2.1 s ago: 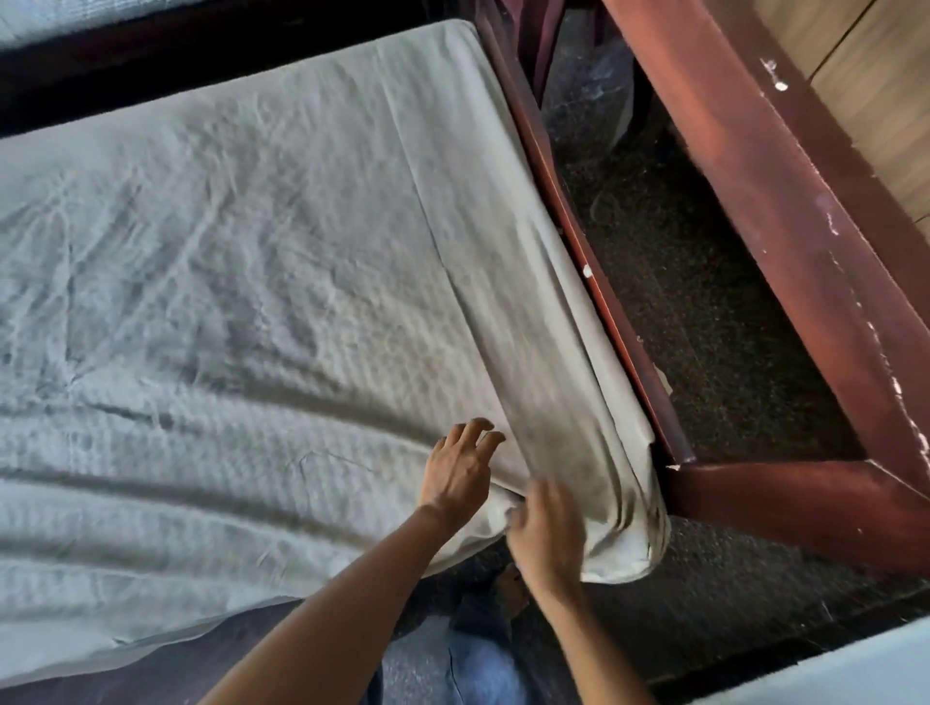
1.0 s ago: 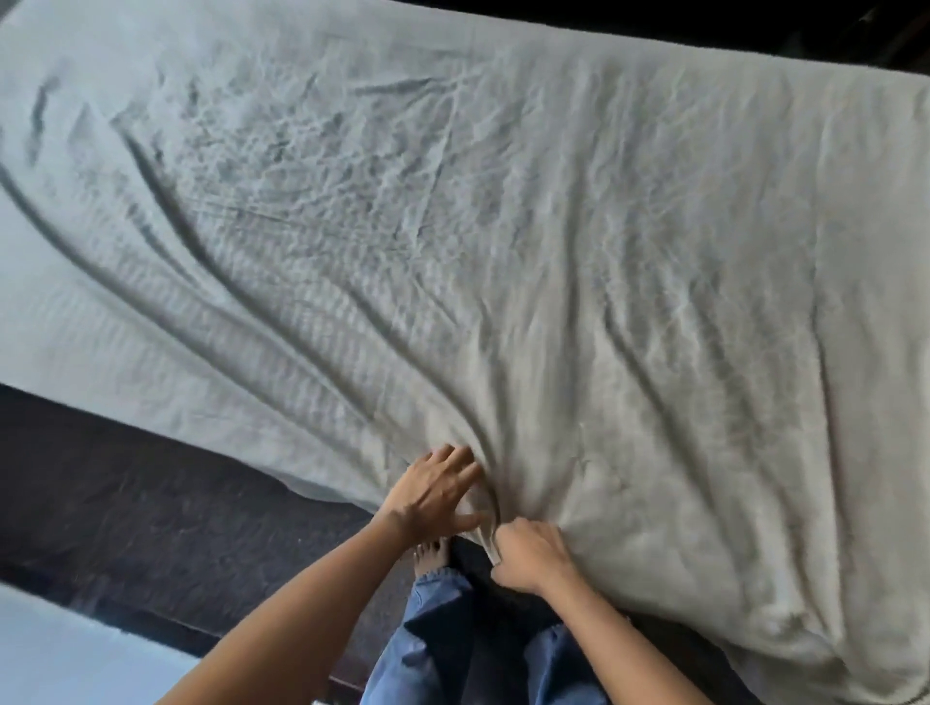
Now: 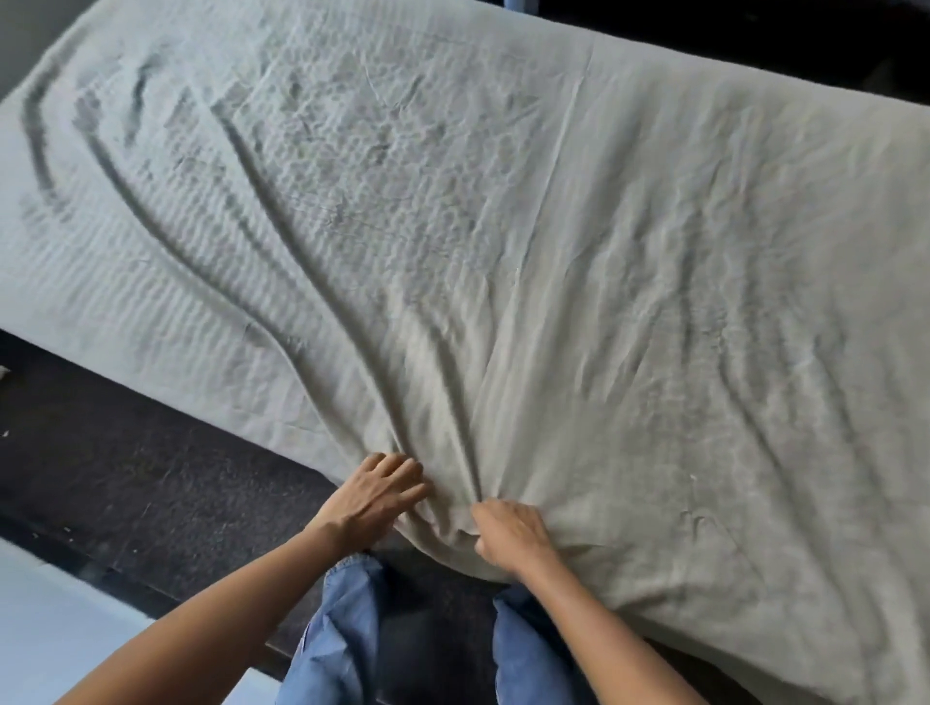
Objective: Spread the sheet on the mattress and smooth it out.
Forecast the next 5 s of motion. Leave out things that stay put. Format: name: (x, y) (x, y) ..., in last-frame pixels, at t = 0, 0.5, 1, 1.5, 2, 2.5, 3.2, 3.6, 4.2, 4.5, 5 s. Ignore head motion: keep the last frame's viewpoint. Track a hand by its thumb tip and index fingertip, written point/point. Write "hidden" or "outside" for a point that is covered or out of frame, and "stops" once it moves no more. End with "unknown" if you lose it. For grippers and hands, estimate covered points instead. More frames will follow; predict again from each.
beige bed sheet: (509, 291) (371, 259) (309, 221) (273, 192) (207, 176) (122, 150) (72, 135) (50, 130) (55, 130) (59, 132) (70, 135)
left hand: (389, 527)/(412, 499) (258, 455)/(282, 426) (201, 396)/(208, 402) (118, 370)/(118, 352) (31, 285)/(60, 289) outside outside outside outside outside outside
right hand: (490, 518)/(483, 511) (305, 455)/(323, 429) (192, 412)/(215, 409) (120, 370)/(139, 351) (33, 315)/(41, 298) outside outside outside outside outside outside

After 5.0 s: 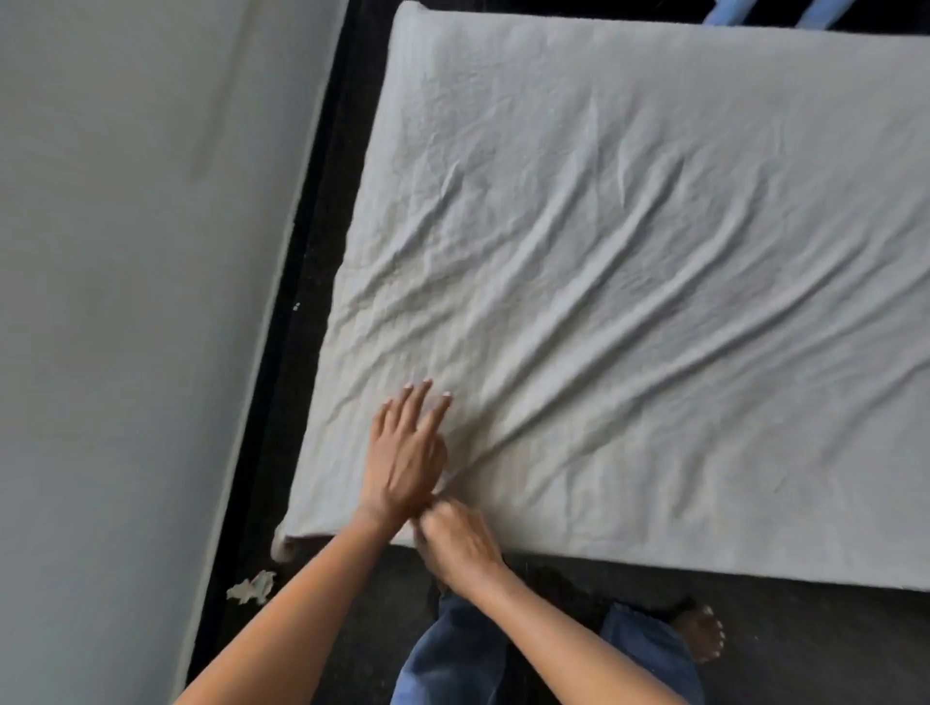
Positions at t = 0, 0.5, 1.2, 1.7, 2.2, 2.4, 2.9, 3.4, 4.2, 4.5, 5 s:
beige bed sheet: (654, 298) (709, 320) (801, 305) (898, 319) outside outside outside outside outside stops
left hand: (435, 442)/(443, 400) (637, 466)/(653, 422) (896, 496)/(916, 454) outside outside outside outside outside outside outside outside
right hand: (429, 534)/(423, 528) (631, 514)/(651, 476) outside outside outside outside outside outside outside outside outside

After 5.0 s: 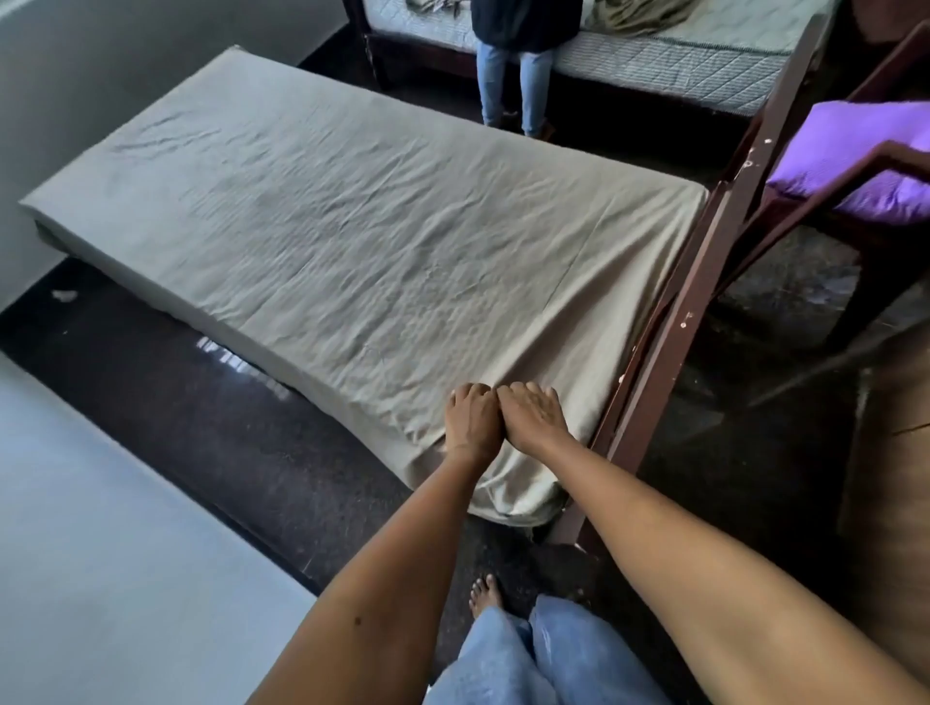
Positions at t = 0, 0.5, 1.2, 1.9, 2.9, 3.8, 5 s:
beige bed sheet: (363, 240) (363, 240) (363, 240) (363, 240) (363, 240) (588, 276) (588, 322)
left hand: (491, 400)/(496, 393) (530, 372)/(535, 375) (791, 392)/(764, 354) (833, 280)/(801, 259) (681, 313)/(671, 294) (658, 329)/(667, 331) (620, 412)/(623, 409)
right hand: (509, 397)/(503, 393) (554, 360)/(541, 361) (785, 392)/(775, 333) (822, 296)/(797, 260) (674, 315)/(665, 293) (692, 280)/(700, 282) (646, 364)/(649, 366)

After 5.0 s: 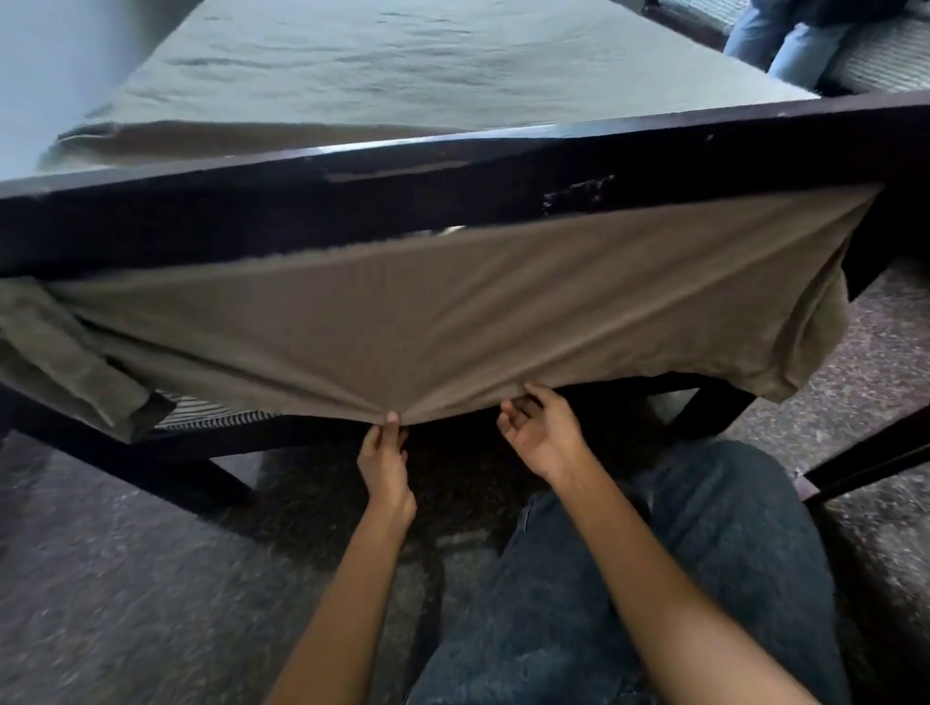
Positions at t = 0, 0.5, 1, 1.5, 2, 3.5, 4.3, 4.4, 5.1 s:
beige bed sheet: (436, 189) (416, 209) (366, 238) (367, 248) (365, 250) (402, 237) (432, 228) (430, 221) (507, 217)
left hand: (397, 415)/(405, 414) (371, 430)/(367, 410) (99, 389)/(121, 372) (70, 491)/(82, 476) (234, 483)/(211, 468) (280, 458)/(284, 451) (305, 459)/(311, 446) (382, 462)/(383, 440) (622, 398)/(605, 389)
right hand: (518, 391)/(513, 392) (488, 427)/(477, 418) (366, 416)/(366, 414) (407, 410)/(399, 429) (409, 439)/(407, 436) (537, 410)/(532, 410) (647, 387)/(641, 382) (667, 377)/(661, 374) (779, 317)/(775, 317)

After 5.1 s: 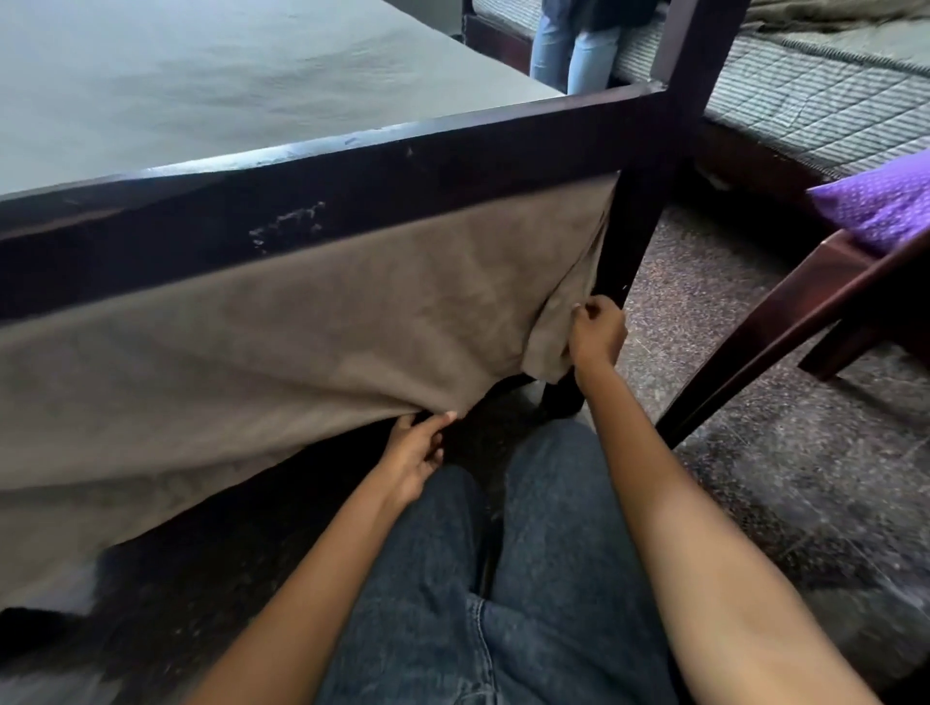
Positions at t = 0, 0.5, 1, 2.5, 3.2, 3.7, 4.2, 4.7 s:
beige bed sheet: (291, 247) (301, 240) (300, 247) (315, 251) (322, 257) (324, 265) (318, 262) (312, 269)
left hand: (454, 413)/(438, 407) (444, 413)/(443, 423) (400, 416)/(408, 415) (485, 368)/(486, 344) (542, 348)/(529, 315) (516, 373)/(529, 354) (500, 374)/(478, 359) (470, 392)/(479, 362)
right hand: (580, 305)/(578, 306) (601, 322)/(589, 347) (588, 344)/(604, 335) (557, 377)/(555, 341) (579, 336)/(574, 336) (554, 393)/(555, 356) (547, 364)/(541, 334) (556, 396)/(553, 350)

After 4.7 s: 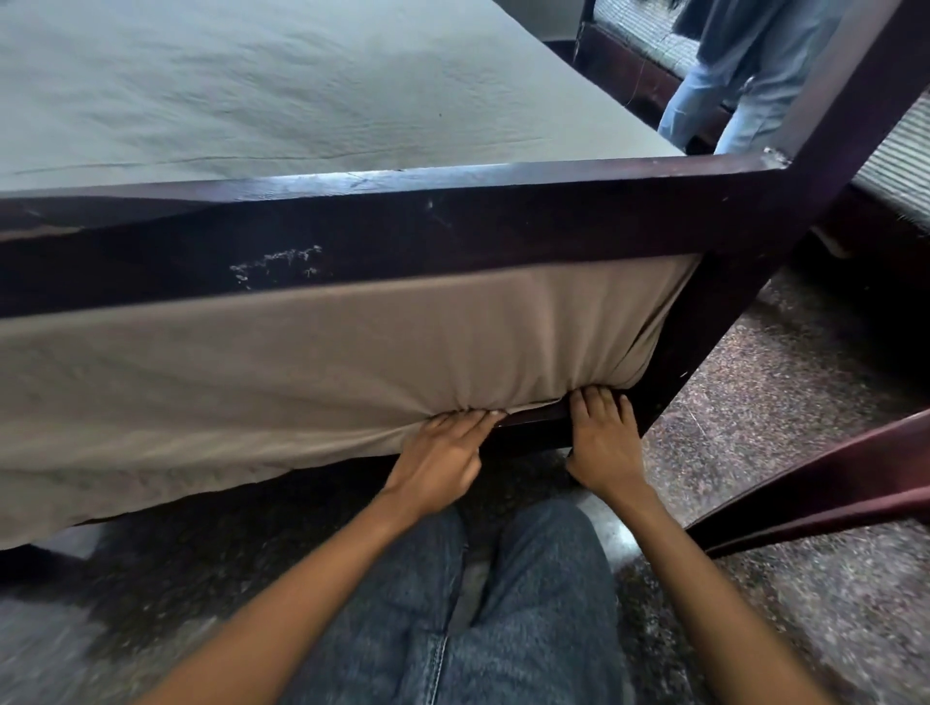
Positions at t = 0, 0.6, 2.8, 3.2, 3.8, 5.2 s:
beige bed sheet: (334, 283) (335, 292) (334, 268) (357, 272) (383, 279) (381, 278)
left hand: (471, 455)/(491, 419) (418, 470)/(436, 438) (349, 467)/(374, 453) (579, 432)/(602, 396) (599, 382)/(622, 359) (612, 418)/(620, 375)
right hand: (571, 477)/(581, 420) (553, 443)/(544, 414) (556, 387)/(611, 372) (691, 408)/(688, 393) (693, 375)/(707, 392) (672, 380)/(670, 369)

